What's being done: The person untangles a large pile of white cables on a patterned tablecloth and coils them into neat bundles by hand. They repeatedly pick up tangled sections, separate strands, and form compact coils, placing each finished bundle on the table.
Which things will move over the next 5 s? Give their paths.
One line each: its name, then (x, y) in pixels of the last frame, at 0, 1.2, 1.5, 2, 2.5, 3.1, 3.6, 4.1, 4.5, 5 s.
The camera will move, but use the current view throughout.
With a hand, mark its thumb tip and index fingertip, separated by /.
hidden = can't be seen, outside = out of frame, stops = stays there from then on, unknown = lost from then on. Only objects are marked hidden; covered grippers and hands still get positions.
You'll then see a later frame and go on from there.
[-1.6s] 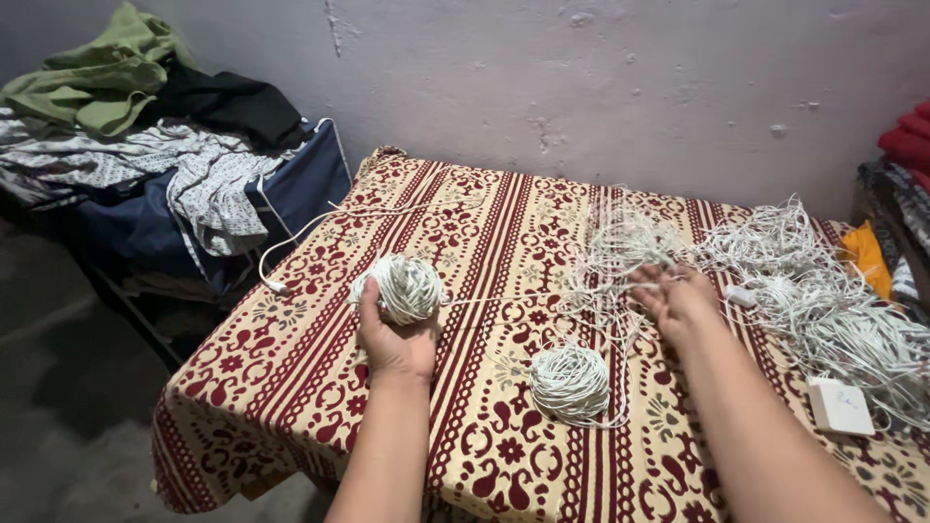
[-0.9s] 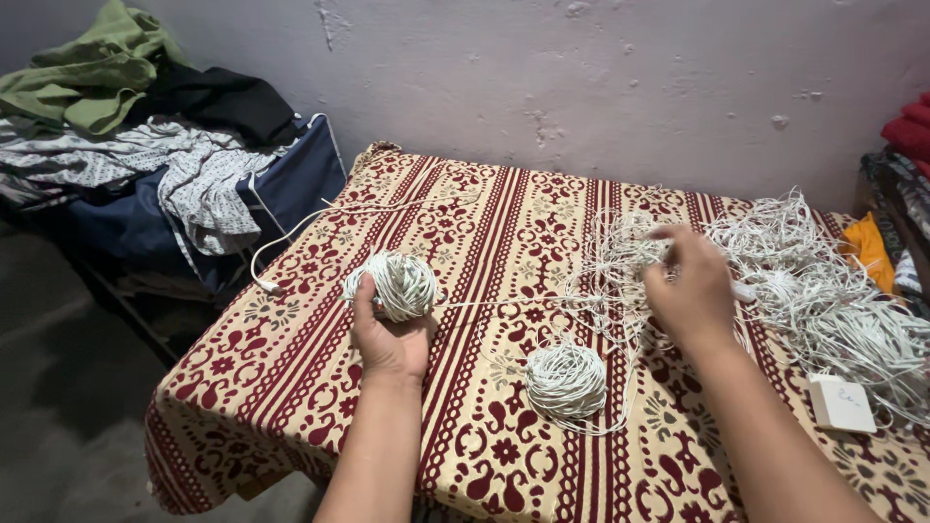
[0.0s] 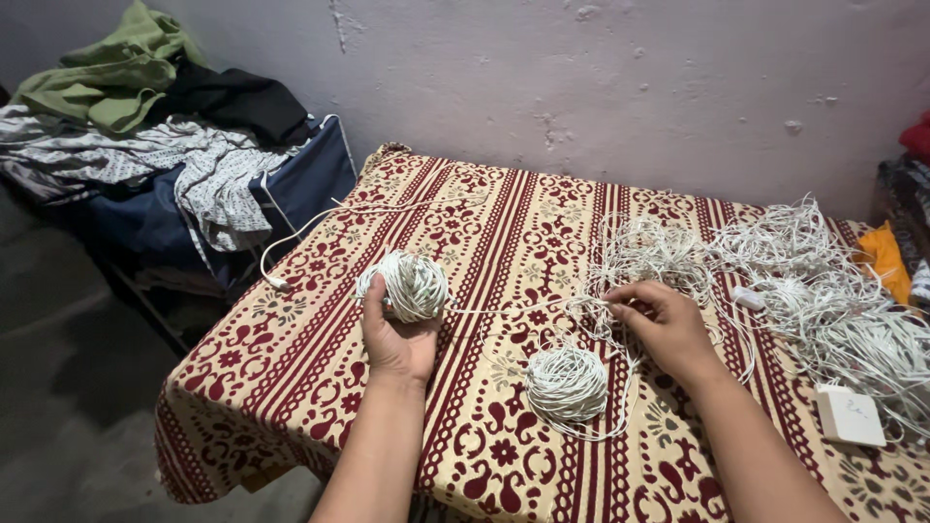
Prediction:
wound ball of white cable: (407, 286) (413, 288) (414, 288) (415, 289) (428, 221) (476, 231) (447, 226) (445, 224) (447, 223) (485, 230)
small tangle of white cable: (647, 267) (647, 269) (647, 269) (645, 269) (638, 268) (638, 264) (637, 269) (636, 269) (640, 268) (628, 271)
left hand: (379, 278)/(399, 263) (383, 277)/(402, 265) (383, 278)/(401, 265) (385, 278)/(405, 263) (402, 207)/(418, 198) (454, 217)/(468, 212) (423, 215)/(435, 206) (417, 215)/(434, 204) (420, 214)/(436, 204) (460, 214)/(478, 208)
right hand: (615, 311)/(609, 303) (615, 325)/(624, 319) (604, 326)/(596, 315) (580, 335)/(608, 334) (615, 307)/(602, 306) (648, 302)/(646, 290) (618, 331)/(614, 325) (599, 325)/(611, 325) (603, 315)/(599, 303) (606, 322)/(636, 261)

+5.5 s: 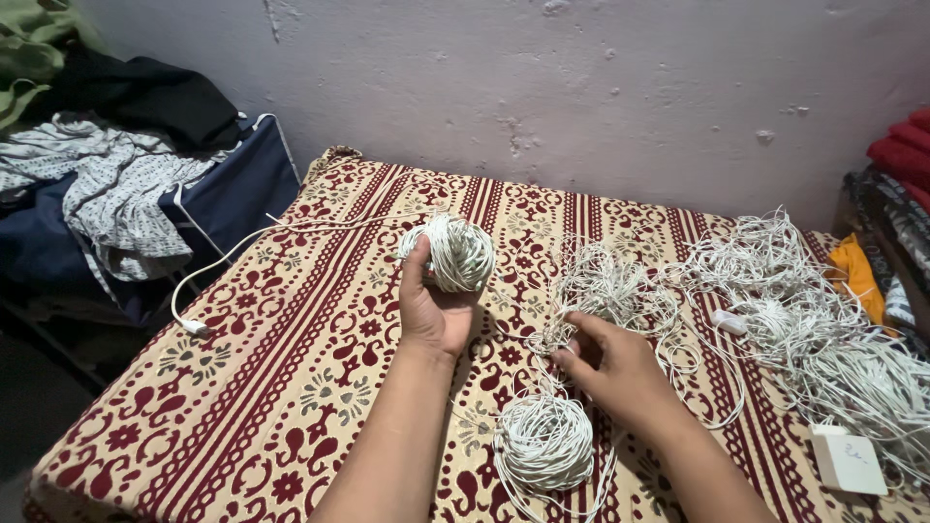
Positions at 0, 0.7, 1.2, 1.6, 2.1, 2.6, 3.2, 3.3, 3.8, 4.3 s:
wound ball of white cable: (453, 254) (475, 261) (498, 266) (524, 289) (480, 260) (511, 275) (518, 273) (518, 273) (564, 307) (601, 304)
small tangle of white cable: (610, 296) (600, 295) (598, 285) (599, 300) (594, 296) (590, 301) (592, 312) (597, 314) (603, 348) (614, 369)
left hand: (423, 239)/(445, 229) (451, 244)/(476, 231) (457, 244)/(499, 241) (492, 248)/(542, 255) (444, 239)/(474, 232) (492, 249)/(515, 253) (498, 251)/(521, 251) (498, 251)/(519, 253) (563, 287)/(543, 270) (614, 314)/(550, 261)
right hand: (563, 357)/(564, 327) (593, 333)/(582, 311) (605, 308)/(641, 245) (621, 302)/(673, 248) (613, 328)/(632, 262) (606, 338)/(577, 272) (627, 317)/(638, 283) (623, 317)/(644, 289) (546, 389)/(617, 241) (569, 354)/(598, 265)

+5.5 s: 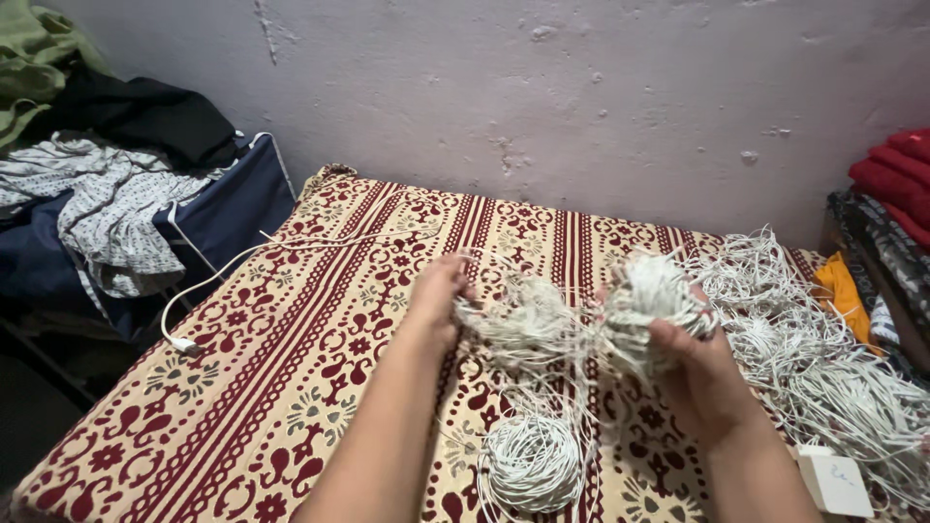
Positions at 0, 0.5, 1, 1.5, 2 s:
wound ball of white cable: (654, 307) (752, 307) (878, 322) (761, 324) (696, 421)
small tangle of white cable: (523, 323) (452, 310) (468, 325) (489, 342) (477, 334)
left hand: (459, 257)/(469, 262) (334, 240)/(342, 242) (420, 311)/(419, 319) (502, 335)/(522, 275) (505, 352)/(508, 341)
right hand: (655, 325)/(641, 280) (821, 299)/(751, 270) outside/(904, 279) (748, 344)/(742, 286) (654, 427)/(673, 317)

